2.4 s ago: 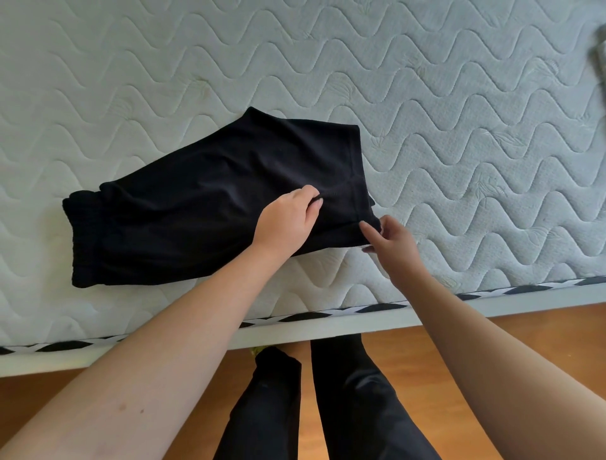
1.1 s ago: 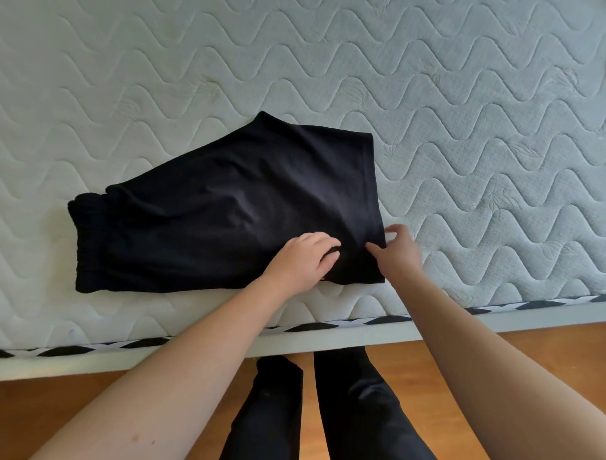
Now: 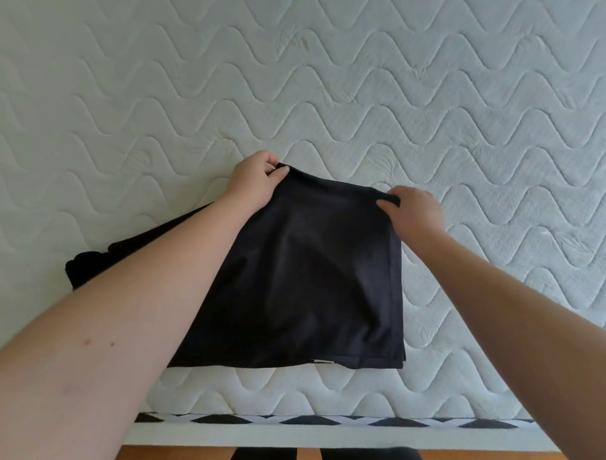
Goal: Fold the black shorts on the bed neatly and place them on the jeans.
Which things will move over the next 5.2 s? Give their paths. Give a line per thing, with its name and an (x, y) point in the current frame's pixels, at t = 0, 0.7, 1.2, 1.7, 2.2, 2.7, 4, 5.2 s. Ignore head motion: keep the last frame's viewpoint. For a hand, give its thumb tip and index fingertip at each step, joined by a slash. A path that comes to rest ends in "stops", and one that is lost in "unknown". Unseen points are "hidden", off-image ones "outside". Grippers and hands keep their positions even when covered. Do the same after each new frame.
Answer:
black shorts: (260, 280) (254, 298) (226, 302) (219, 305) (229, 303) (236, 302) (229, 306) (225, 303)
left hand: (288, 171)/(276, 167) (284, 235)/(297, 214) (292, 299)/(307, 273) (288, 299)/(295, 281) (296, 267)/(284, 232) (303, 264)/(285, 229) (148, 240)/(165, 234) (167, 262)/(179, 229)
right hand: (378, 199)/(385, 199) (386, 233)/(367, 215) (394, 285)/(372, 254) (369, 296)/(369, 269) (319, 260)/(332, 228) (362, 262)/(380, 229) (222, 294)/(234, 256) (229, 272)/(242, 238)

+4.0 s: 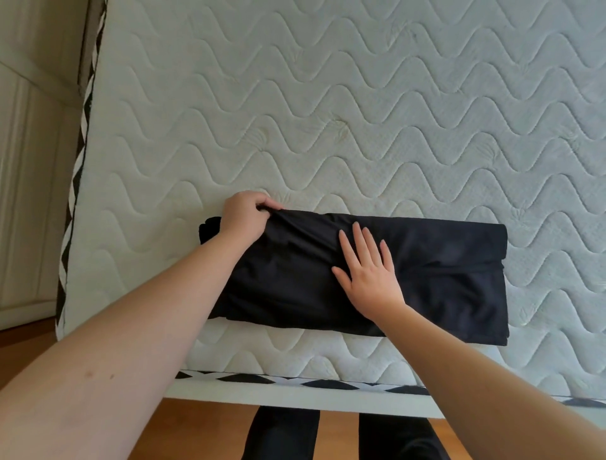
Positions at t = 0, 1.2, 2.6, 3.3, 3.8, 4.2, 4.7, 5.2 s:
black shorts: (341, 277) (343, 273) (379, 278) (398, 281) (348, 288) (307, 272) (306, 267) (317, 275)
left hand: (263, 212)/(280, 207) (291, 232)/(297, 202) (456, 292)/(458, 259) (375, 264)/(374, 234) (356, 255)/(363, 239) (221, 212)/(233, 210) (230, 216)/(240, 227) (278, 239)/(266, 240)
right hand: (336, 265)/(344, 231) (350, 243)/(357, 214) (523, 262)/(528, 266) (537, 260)/(526, 231) (406, 237)/(396, 198) (309, 242)/(308, 203) (285, 261)/(275, 245) (360, 244)/(372, 244)

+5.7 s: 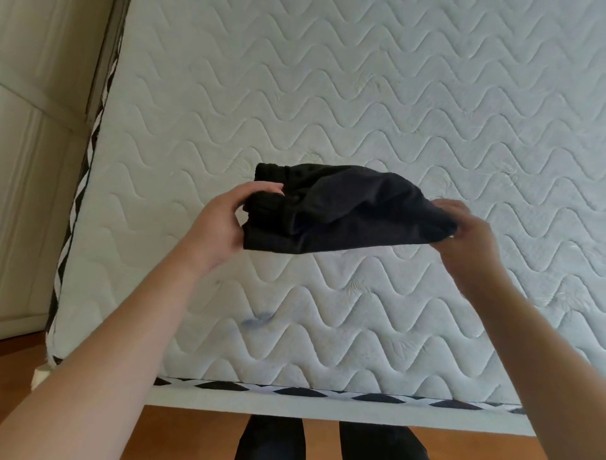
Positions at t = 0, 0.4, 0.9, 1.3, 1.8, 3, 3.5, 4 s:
black shorts: (341, 209) (343, 259) (348, 259) (349, 264) (353, 261) (346, 257) stops
left hand: (270, 229)/(286, 198) (271, 297)/(300, 280) (352, 230)/(346, 211) (383, 238)/(372, 214) (402, 226)/(395, 202) (338, 245)/(329, 216) (332, 242)/(325, 217) (316, 244)/(288, 245)
right hand: (417, 231)/(415, 214) (420, 304)/(403, 289) (385, 290)/(376, 304) (388, 297)/(381, 308) (401, 293)/(388, 289) (354, 234)/(362, 209) (375, 235)/(395, 207) (384, 244)/(404, 233)

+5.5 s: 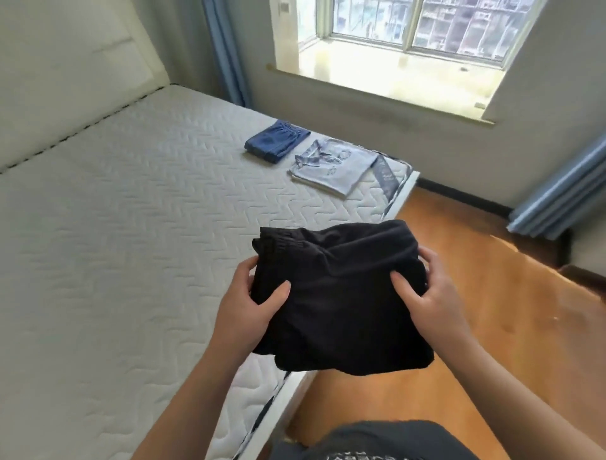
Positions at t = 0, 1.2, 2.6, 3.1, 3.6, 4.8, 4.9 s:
black shorts: (341, 299) (572, 208) (536, 93) (493, 61) (462, 49) (369, 42) (362, 42)
left hand: (289, 281)/(267, 255) (531, 179)/(516, 160) (509, 80)/(492, 78) (465, 59)/(456, 53) (436, 54)/(429, 46) (353, 47)/(344, 44) (347, 46)/(338, 42)
right hand: (390, 273)/(407, 247) outside (566, 88)/(573, 83) (517, 55)/(524, 45) (477, 42)/(483, 30) (374, 30)/(370, 27) (366, 31)/(362, 29)

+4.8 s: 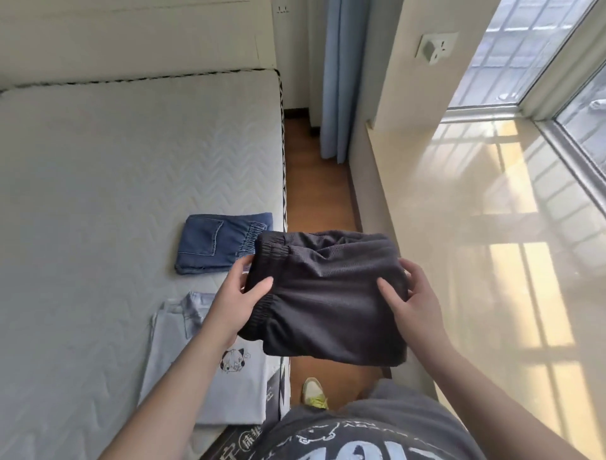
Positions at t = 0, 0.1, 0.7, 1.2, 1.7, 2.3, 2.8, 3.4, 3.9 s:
black shorts: (327, 296) (318, 279) (280, 200) (226, 214) (217, 227) (221, 235) stops
left hand: (272, 278)/(261, 253) (266, 262)/(254, 239) (239, 197)/(226, 181) (191, 214)/(181, 205) (188, 222)/(182, 216) (203, 225)/(187, 228) (197, 224)/(188, 233) (210, 236)/(202, 225) (204, 243)/(197, 232)
right hand: (379, 278)/(392, 257) (368, 260)/(381, 240) (315, 184)/(319, 170) (260, 199)/(264, 191) (248, 223)/(253, 222) (237, 218)/(249, 208) (241, 219)/(253, 217) (219, 243)/(221, 225) (241, 237)/(241, 221)

